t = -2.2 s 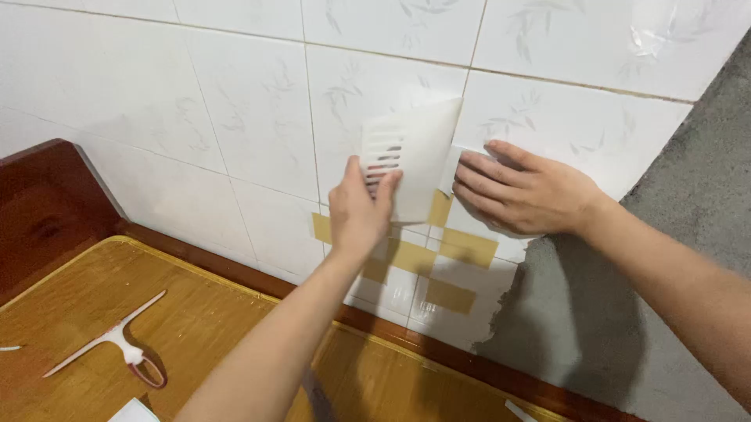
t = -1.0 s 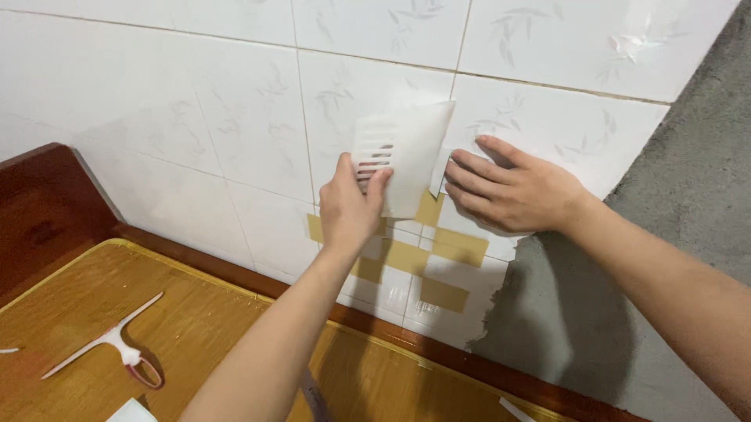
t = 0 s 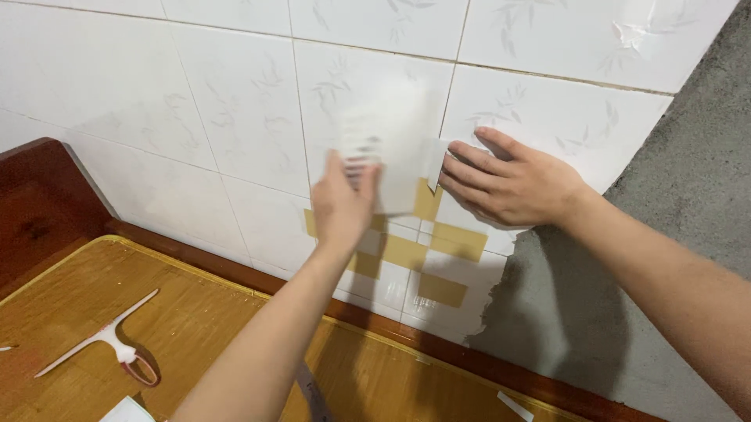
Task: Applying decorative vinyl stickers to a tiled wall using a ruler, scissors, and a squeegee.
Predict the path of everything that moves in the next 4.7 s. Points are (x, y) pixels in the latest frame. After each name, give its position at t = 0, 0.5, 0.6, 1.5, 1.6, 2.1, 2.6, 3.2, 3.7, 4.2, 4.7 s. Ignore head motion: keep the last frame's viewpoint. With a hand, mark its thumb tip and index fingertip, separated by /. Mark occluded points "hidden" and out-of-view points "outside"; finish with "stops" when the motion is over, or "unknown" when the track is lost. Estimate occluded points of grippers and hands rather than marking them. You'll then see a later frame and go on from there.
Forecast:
white slotted plastic scraper: (383, 148) (391, 137) (389, 131) (421, 132) (428, 118) (435, 109) (392, 161) (399, 164) (347, 151) (374, 145) (365, 161)
left hand: (378, 164)/(350, 164) (384, 149)/(356, 155) (384, 144)/(358, 151) (415, 165)/(406, 183) (419, 141)/(409, 160) (429, 141)/(419, 154) (393, 196)/(383, 208) (397, 191)/(389, 209) (318, 161)/(321, 161) (382, 163)/(398, 149) (377, 174)/(395, 157)

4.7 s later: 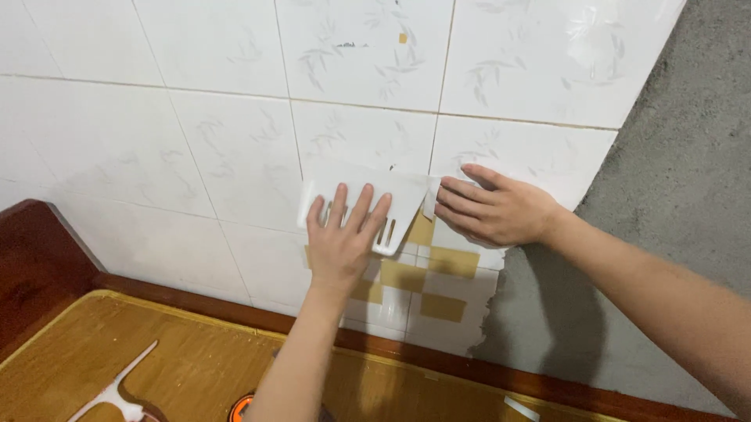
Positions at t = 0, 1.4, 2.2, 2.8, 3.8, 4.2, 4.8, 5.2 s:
white slotted plastic scraper: (364, 203) (397, 192) (395, 194) (394, 195) (379, 189) (391, 192) (388, 184) (394, 188)
left hand: (375, 213)/(391, 198) (384, 200)/(358, 194) (376, 200)/(346, 189) (381, 203)/(351, 193) (367, 199)/(338, 190) (380, 201)/(348, 193) (374, 192)/(342, 180) (380, 197)/(349, 185)

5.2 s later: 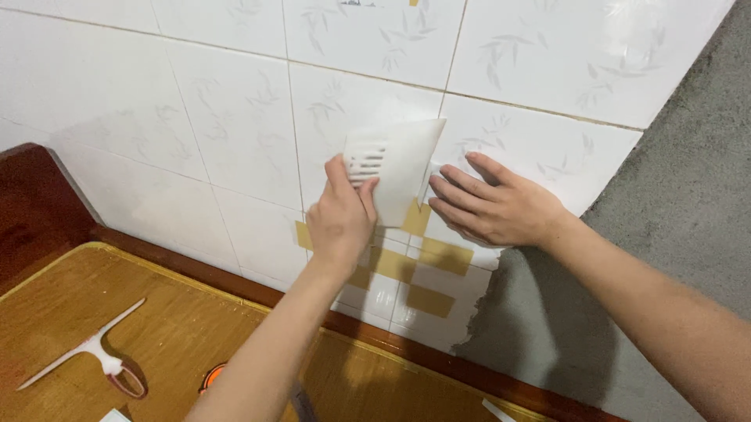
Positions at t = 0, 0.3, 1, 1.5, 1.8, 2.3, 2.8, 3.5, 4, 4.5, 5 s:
white slotted plastic scraper: (391, 170) (391, 169) (385, 164) (393, 169) (387, 167) (399, 177) (378, 159) (390, 159) (394, 165) (387, 154) (385, 153)
left hand: (374, 177)/(344, 162) (374, 180)/(344, 165) (369, 168)/(337, 154) (377, 175)/(347, 161) (371, 178)/(340, 164) (382, 186)/(352, 175) (363, 171)/(335, 162) (370, 171)/(341, 159) (379, 175)/(348, 160) (369, 167)/(340, 156) (365, 162)/(336, 148)
right hand: (451, 216)/(437, 200) (454, 216)/(439, 198) (451, 217)/(440, 200) (451, 217)/(441, 198) (449, 216)/(440, 199) (448, 217)/(440, 198) (465, 210)/(439, 198) (452, 219)/(442, 200) stops

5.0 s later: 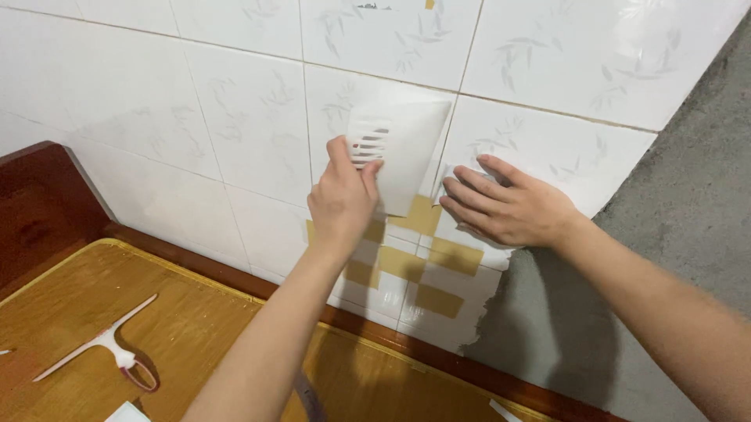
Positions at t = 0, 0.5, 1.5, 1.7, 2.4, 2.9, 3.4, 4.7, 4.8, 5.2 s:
white slotted plastic scraper: (395, 154) (407, 161) (383, 146) (401, 149) (412, 161) (407, 147) (431, 153) (388, 192) (402, 188) (401, 201)
left hand: (376, 162)/(347, 148) (386, 166)/(357, 153) (370, 155)/(336, 144) (382, 157)/(349, 143) (397, 169)/(364, 156) (385, 152)/(352, 134) (403, 156)/(374, 143) (389, 206)/(413, 186) (386, 215)/(429, 182) (417, 235)/(429, 210)
right hand: (460, 217)/(450, 198) (459, 218)/(453, 200) (457, 217)/(451, 200) (459, 217)/(450, 199) (456, 214)/(457, 197) (454, 215)/(457, 198) (461, 218)/(470, 209) (447, 323)/(469, 322) (448, 326)/(466, 320) (436, 244)/(417, 197)

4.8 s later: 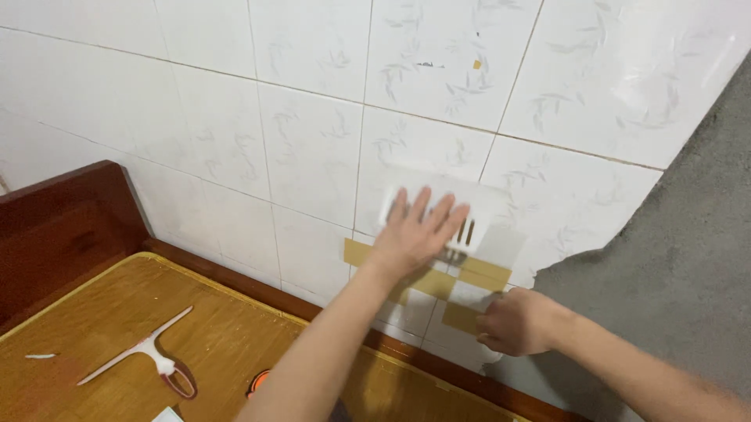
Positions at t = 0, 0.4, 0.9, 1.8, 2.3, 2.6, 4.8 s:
white slotted plastic scraper: (441, 211) (442, 221) (440, 227) (295, 333) (286, 403) (274, 395) (301, 417)
square white vinyl sheet: (168, 416) (168, 416) (168, 416) (168, 416) outside (201, 411) outside
left hand: (426, 235)/(466, 206) (454, 252)/(465, 231) (438, 246)/(456, 232) (251, 302)/(250, 307) outside outside/(198, 419) outside
right hand: (479, 338)/(494, 334) (472, 261)/(456, 218) (472, 262)/(455, 221) (352, 327)/(328, 301) (321, 412)/(314, 385) (281, 404)/(316, 380) outside

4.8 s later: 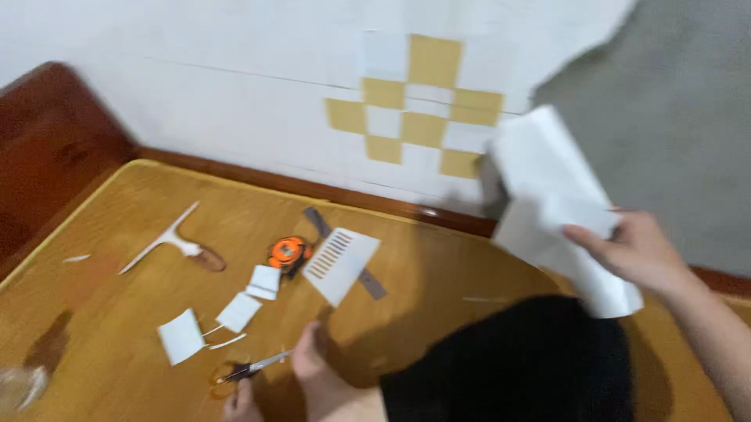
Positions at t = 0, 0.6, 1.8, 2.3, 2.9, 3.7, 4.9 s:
square white vinyl sheet: (552, 232) (312, 254) (334, 264) (326, 266) (321, 259) (319, 209) (317, 212)
roll of white vinyl: (563, 193) (296, 260) (220, 324) (220, 324) (185, 327) (171, 325) (171, 325)
orange-handled scissors: (246, 369) (246, 369) (246, 369) (246, 369) (262, 358) (263, 335) (244, 233)
left hand: (319, 319)/(328, 296) (264, 408)/(261, 382) (339, 315)/(345, 309) (259, 395)/(260, 376) (248, 364)/(250, 368) (253, 339)/(253, 335) (293, 234)/(273, 229)
right hand: (565, 234)/(579, 250) (326, 255)/(330, 251) (357, 272)/(365, 232) (350, 273)/(356, 230) (348, 267)/(344, 245) (345, 208)/(365, 170) (332, 224)/(337, 206)

